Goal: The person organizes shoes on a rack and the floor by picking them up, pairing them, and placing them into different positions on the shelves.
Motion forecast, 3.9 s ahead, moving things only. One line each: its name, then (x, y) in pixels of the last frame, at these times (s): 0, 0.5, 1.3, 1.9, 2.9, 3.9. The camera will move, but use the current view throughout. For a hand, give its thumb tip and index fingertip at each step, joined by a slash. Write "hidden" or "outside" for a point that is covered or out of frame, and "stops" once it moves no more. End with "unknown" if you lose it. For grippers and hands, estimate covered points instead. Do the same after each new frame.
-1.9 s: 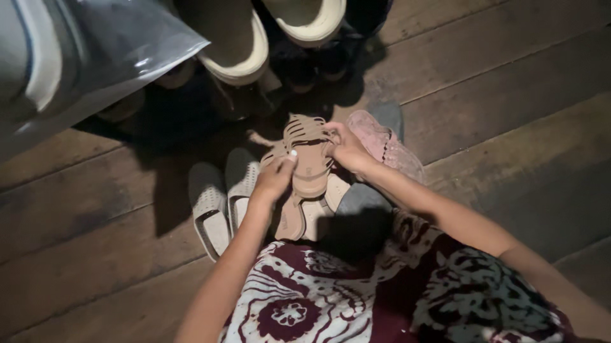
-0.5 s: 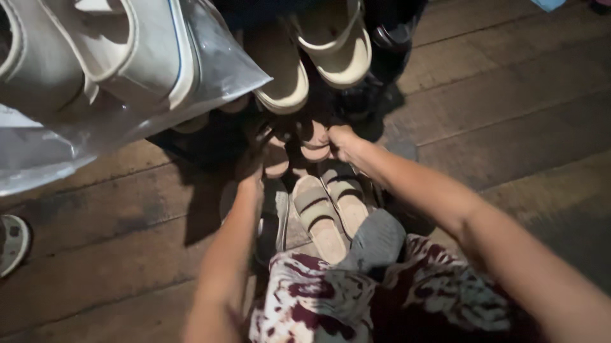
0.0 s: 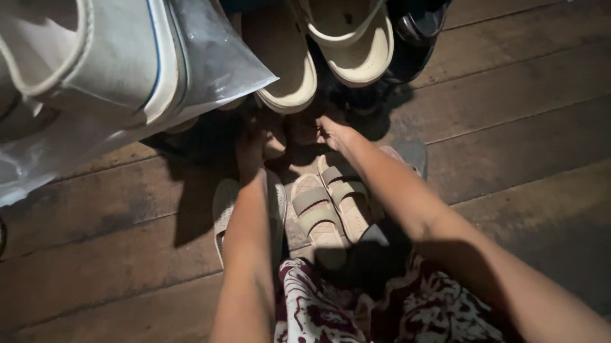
tan strappy sandal: (270, 136) (268, 138) (261, 141) (255, 131) (247, 147) (247, 147)
tan strappy sandal: (305, 126) (304, 127) (299, 127) (289, 129) stops
light grey perforated flat shoe: (224, 217) (224, 217) (224, 217) (224, 217) (222, 234) (219, 233)
light grey perforated flat shoe: (275, 212) (275, 212) (275, 212) (275, 212) (275, 212) (257, 221)
left hand: (261, 126)/(259, 120) (259, 135)/(254, 128) (247, 131)/(242, 131) (263, 147)/(238, 135) (251, 234)/(235, 239) (240, 238)/(239, 235)
right hand: (312, 118)/(310, 122) (306, 112)/(299, 120) (298, 112)/(304, 126) (299, 135)/(314, 119) (285, 223)/(282, 226) (263, 228)/(260, 218)

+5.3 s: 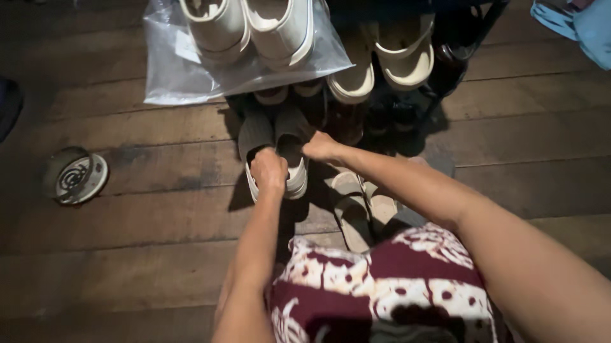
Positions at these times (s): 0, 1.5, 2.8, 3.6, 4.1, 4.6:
light grey perforated flat shoe: (256, 152) (259, 142) (273, 139) stops
light grey perforated flat shoe: (292, 152) (289, 131) (301, 131) stops
pink flip-flop: (417, 163) (417, 163) (441, 211) (451, 193) (466, 179) (435, 151)
pink flip-flop: hidden hidden (406, 198) (409, 199) (419, 177) (395, 151)
left hand: (276, 158)/(274, 159) (288, 139)/(279, 132) (408, 212)/(395, 211) (412, 219)/(392, 217) (408, 187)/(402, 186) (382, 152)/(386, 154)
right hand: (299, 148)/(301, 134) (338, 143)/(329, 136) (460, 227)/(463, 224) (475, 212)/(467, 208) (489, 200)/(480, 197) (455, 160)/(445, 156)

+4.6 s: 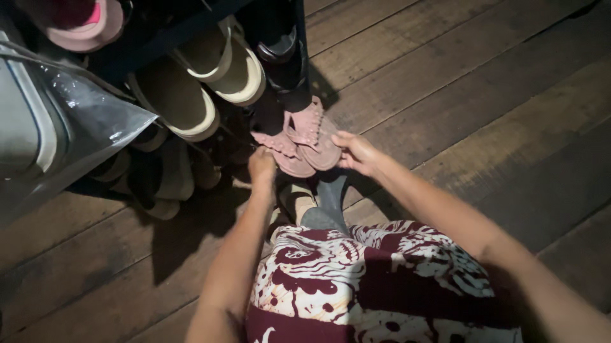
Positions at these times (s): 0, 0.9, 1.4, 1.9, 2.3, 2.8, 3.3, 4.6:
pink flip-flop: (315, 133) (298, 108) (296, 109) stops
pink flip-flop: (282, 148) (266, 133) (266, 126) stops
beige two-strap slide: (272, 221) (272, 221) (272, 221) (272, 221) (272, 221) (280, 221) (277, 213) (234, 200)
beige two-strap slide: (298, 201) (298, 201) (298, 201) (298, 201) (298, 201) (297, 193) (299, 190) (269, 173)
left hand: (268, 155)/(274, 154) (241, 120)/(251, 126) (242, 126)/(252, 134) (255, 145)/(265, 134) (241, 168)/(251, 157) (293, 248)/(289, 248) (298, 245)/(300, 251) (247, 220)/(245, 219)
right hand: (333, 135)/(326, 134) (290, 95)/(286, 96) (299, 102)/(304, 103) (316, 114)/(290, 111) (346, 123)/(313, 116) (315, 210)/(318, 188) (296, 223)/(303, 202) (292, 184)/(289, 177)

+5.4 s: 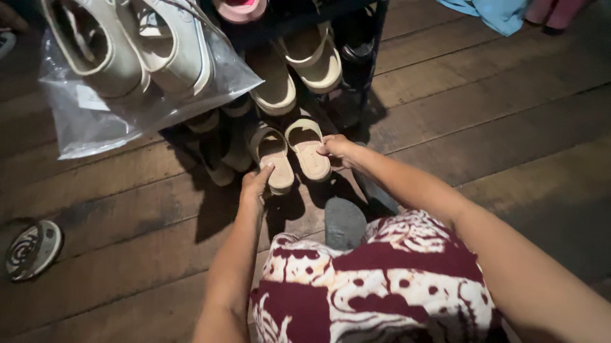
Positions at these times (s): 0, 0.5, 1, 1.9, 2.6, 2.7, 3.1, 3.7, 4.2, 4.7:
beige two-strap slide: (271, 157) (275, 141) (270, 134) (264, 126) (271, 129) stops
beige two-strap slide: (308, 149) (309, 130) (305, 126) (297, 120) stops
dark grey clog: (345, 224) (345, 224) (345, 224) (345, 224) (359, 221) (359, 221) (335, 185) (353, 193) (353, 192) (345, 179)
dark grey clog: (379, 195) (379, 195) (379, 195) (379, 195) (375, 175) (372, 173) (391, 173) (390, 180) (383, 183) (388, 171)
left hand: (272, 164)/(273, 168) (273, 155)/(273, 159) (267, 142)/(263, 143) (266, 152)/(258, 155) (355, 234)/(340, 213) (356, 232)/(342, 214) (340, 181)/(312, 167) (326, 206)/(316, 203) (349, 213)/(346, 217) (324, 191)/(321, 194)
right hand: (317, 150)/(314, 147) (317, 132)/(315, 129) (314, 123)/(323, 123) (321, 112)/(329, 113) (386, 178)/(396, 162) (386, 177)/(396, 159) (388, 184)/(390, 162) (406, 183)/(414, 171) (399, 197)/(412, 187) (413, 179)/(414, 171)

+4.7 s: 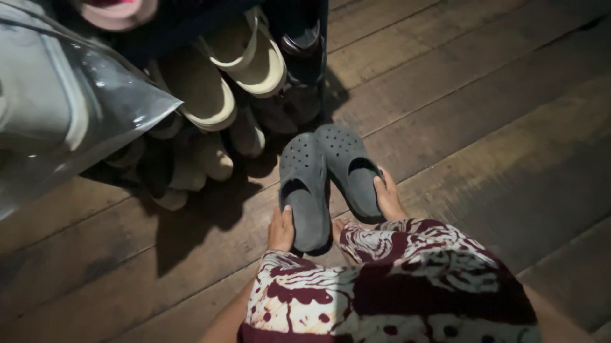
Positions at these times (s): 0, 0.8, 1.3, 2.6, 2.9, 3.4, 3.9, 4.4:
dark grey clog: (305, 192) (288, 155) (281, 144) (281, 149) (281, 144) (284, 142) (282, 144) (276, 130)
dark grey clog: (350, 171) (325, 131) (315, 125) (305, 106) (305, 106) (305, 106) (305, 106) hidden
left hand: (286, 208)/(285, 210) (275, 163)/(270, 169) (267, 146)/(257, 155) (266, 127)/(260, 143) (270, 132)/(259, 147) (276, 132)/(257, 120) (262, 126)/(254, 122) (275, 132)/(260, 121)
right hand: (376, 177)/(376, 167) (345, 134)/(346, 121) (333, 126)/(333, 110) (291, 158)/(291, 131) (285, 172)/(281, 150) (297, 171)/(282, 144) (294, 162)/(274, 138) (280, 133)/(270, 113)

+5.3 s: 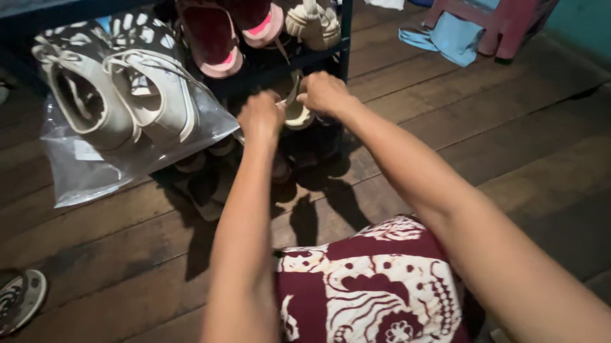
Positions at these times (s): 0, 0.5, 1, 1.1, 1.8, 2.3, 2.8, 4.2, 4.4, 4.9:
cream clog: (294, 103) (303, 107) (306, 114) (306, 114) (301, 114) (300, 116) (300, 115) (377, 200) (377, 203) (363, 201)
cream clog: (246, 124) (254, 127) (259, 133) (259, 133) (259, 130) (256, 127) (255, 126) (251, 126) (253, 125) (247, 122)
left hand: (283, 106)/(281, 100) (279, 100)/(270, 94) (285, 102)/(281, 102) (286, 103)/(282, 104) (284, 104)/(273, 102) (289, 112)/(278, 99) (288, 112)/(275, 94) (276, 127)/(276, 121) (275, 125)/(269, 117) (259, 117)/(246, 113)
right hand: (299, 100)/(303, 92) (309, 83)/(318, 84) (306, 94)/(314, 89) (308, 96)/(315, 91) (316, 98)/(318, 84) (317, 109)/(313, 89) (316, 114)/(313, 89) (405, 219)/(399, 198) (399, 223)/(401, 206) (265, 118)/(276, 102)

